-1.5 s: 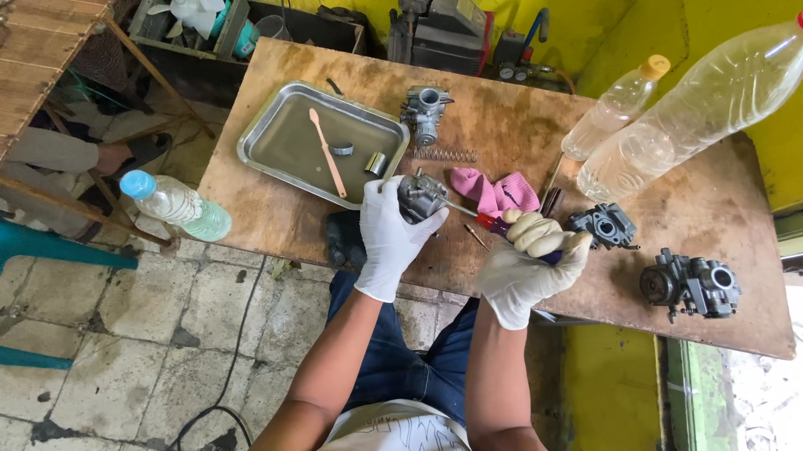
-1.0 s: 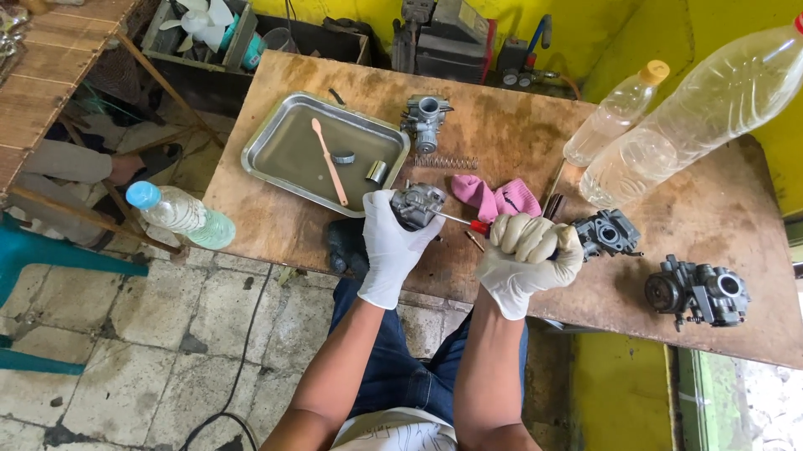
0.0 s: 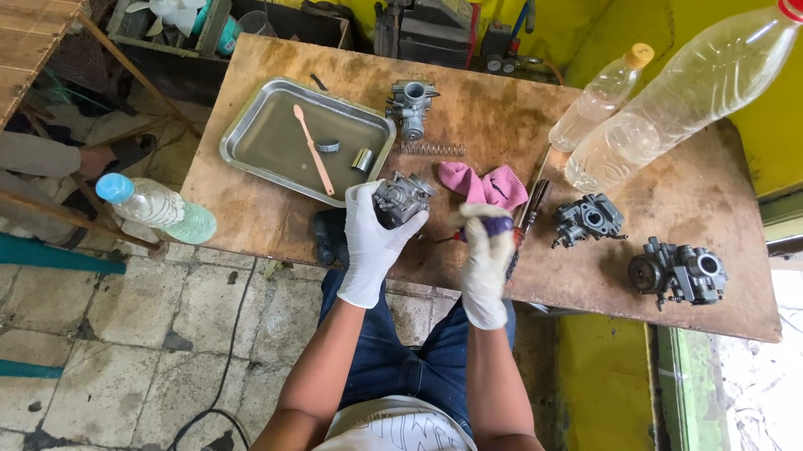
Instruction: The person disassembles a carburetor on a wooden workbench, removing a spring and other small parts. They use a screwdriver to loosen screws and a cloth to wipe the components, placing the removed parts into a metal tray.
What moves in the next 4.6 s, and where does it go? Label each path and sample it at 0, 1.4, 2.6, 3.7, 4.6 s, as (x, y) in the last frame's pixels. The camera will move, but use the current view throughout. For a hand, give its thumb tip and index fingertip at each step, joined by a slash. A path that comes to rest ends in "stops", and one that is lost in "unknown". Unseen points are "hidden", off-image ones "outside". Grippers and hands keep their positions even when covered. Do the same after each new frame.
grey metal carburetor: (401, 199) (430, 192) stops
purple-handled screwdriver: (483, 228) (445, 241) (339, 233) (406, 259) (424, 259)
left hand: (427, 215)/(381, 184) (440, 219)/(420, 178) (286, 174)/(304, 198) (357, 195)/(362, 208) (382, 214)/(396, 203)
right hand: (471, 218)/(469, 209) (445, 269)/(456, 231) (446, 287)/(438, 283) (421, 279)/(432, 258) (427, 280)/(418, 266)

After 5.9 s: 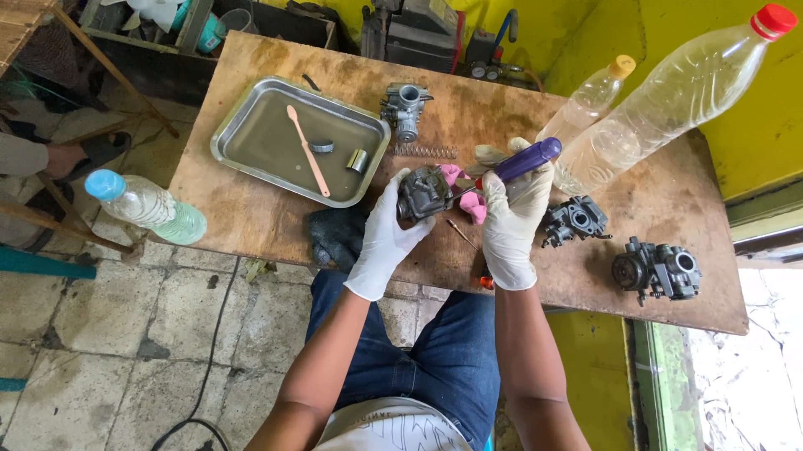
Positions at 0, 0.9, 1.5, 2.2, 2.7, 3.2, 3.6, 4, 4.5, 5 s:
purple-handled screwdriver: (517, 164) (486, 149) (487, 153) (485, 155) (491, 148) (486, 155) (489, 156) (491, 150) (480, 151) (485, 164)
left hand: (435, 219)/(408, 168) (439, 219)/(410, 171) (438, 222)/(410, 178) (442, 225)/(411, 184) (443, 217)/(410, 187) (441, 218)/(412, 186) (445, 222)/(414, 182) (441, 224)/(416, 180) (444, 224)/(417, 183) (448, 227)/(411, 172)
right hand: (489, 167)/(521, 146) (460, 154)/(518, 102) (488, 134)/(503, 116) (522, 118)/(481, 146) (515, 118)/(498, 115) (492, 128)/(506, 113) (531, 127)/(505, 130) (517, 111)/(485, 146) (504, 101)/(480, 99) (520, 124)/(494, 115)

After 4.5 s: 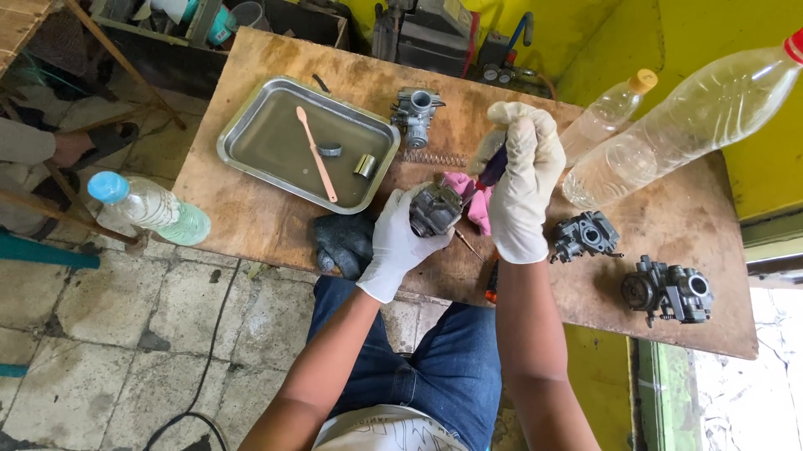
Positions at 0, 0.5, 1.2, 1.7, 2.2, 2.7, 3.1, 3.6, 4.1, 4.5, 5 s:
purple-handled screwdriver: (494, 168) (499, 182) (501, 194) (503, 203) (511, 211) (515, 217) (497, 212) (492, 209) stops
left hand: (452, 235)/(426, 191) (456, 238)/(420, 181) (453, 230)/(439, 192) (448, 248)/(443, 202) stops
right hand: (523, 119)/(497, 114) (538, 144)/(510, 131) (534, 156)/(523, 133) (545, 159)/(515, 173) (543, 172)/(500, 214) (523, 184)/(509, 224) (538, 184)/(529, 171) (499, 178)/(516, 164) (488, 185)/(519, 165) (488, 174)/(508, 162) (510, 188)/(519, 157)

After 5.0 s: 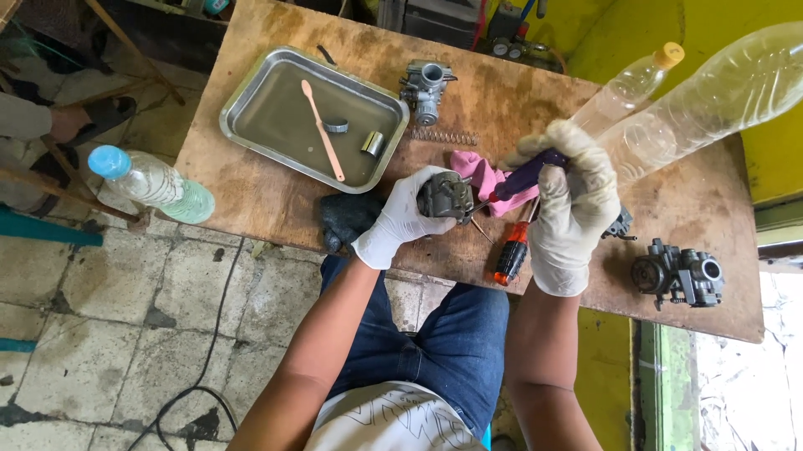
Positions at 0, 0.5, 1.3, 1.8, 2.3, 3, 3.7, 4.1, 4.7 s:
purple-handled screwdriver: (517, 180) (517, 179) (519, 181) (518, 182) (519, 177) (524, 183) (526, 184) (576, 200) (490, 213)
right hand: (535, 163)/(546, 131) (528, 156)/(551, 129) (534, 159)/(544, 139) (543, 163)/(539, 142) (542, 169)/(544, 124) (551, 171)/(561, 123) (565, 172)/(564, 132) (607, 191)/(604, 156) (473, 216)/(472, 199)

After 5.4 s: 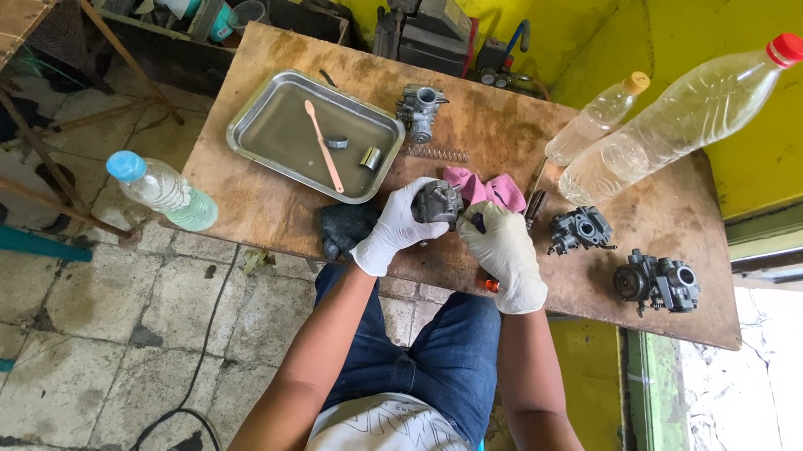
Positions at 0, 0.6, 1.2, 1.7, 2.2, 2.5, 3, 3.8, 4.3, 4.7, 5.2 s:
purple-handled screwdriver: (478, 222) (477, 223) (477, 222) (477, 222) (524, 208) (529, 204) (499, 196) (547, 190) (539, 189) (516, 189) (511, 173)
right hand: (463, 228)/(466, 218) (460, 227)/(462, 216) (461, 227)/(462, 216) (461, 223)/(460, 213) (500, 204)/(495, 200) (546, 182)/(536, 182) (483, 198)/(501, 166) (539, 176)/(593, 153) (525, 179)/(578, 148) (470, 202)/(491, 174) (467, 193)/(488, 179)

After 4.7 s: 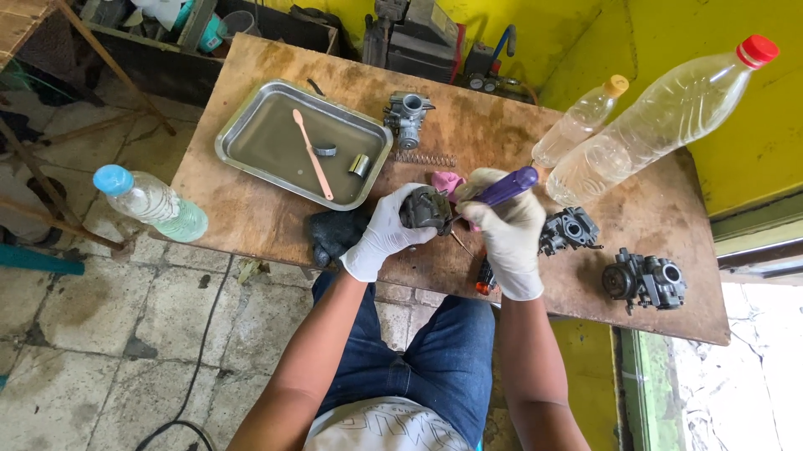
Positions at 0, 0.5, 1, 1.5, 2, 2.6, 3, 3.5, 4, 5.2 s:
purple-handled screwdriver: (499, 192) (496, 177) (497, 175) (498, 177) (508, 184) (470, 213) (456, 223) (503, 201) (531, 188) (508, 181)
right hand: (455, 205)/(475, 178) (454, 197)/(473, 183) (473, 196)/(476, 178) (469, 197)/(487, 179) (472, 198)/(485, 173) (447, 215)/(453, 228) (449, 227)/(456, 219) (477, 214)/(476, 205) (502, 197)/(529, 169) (468, 188)/(552, 144)

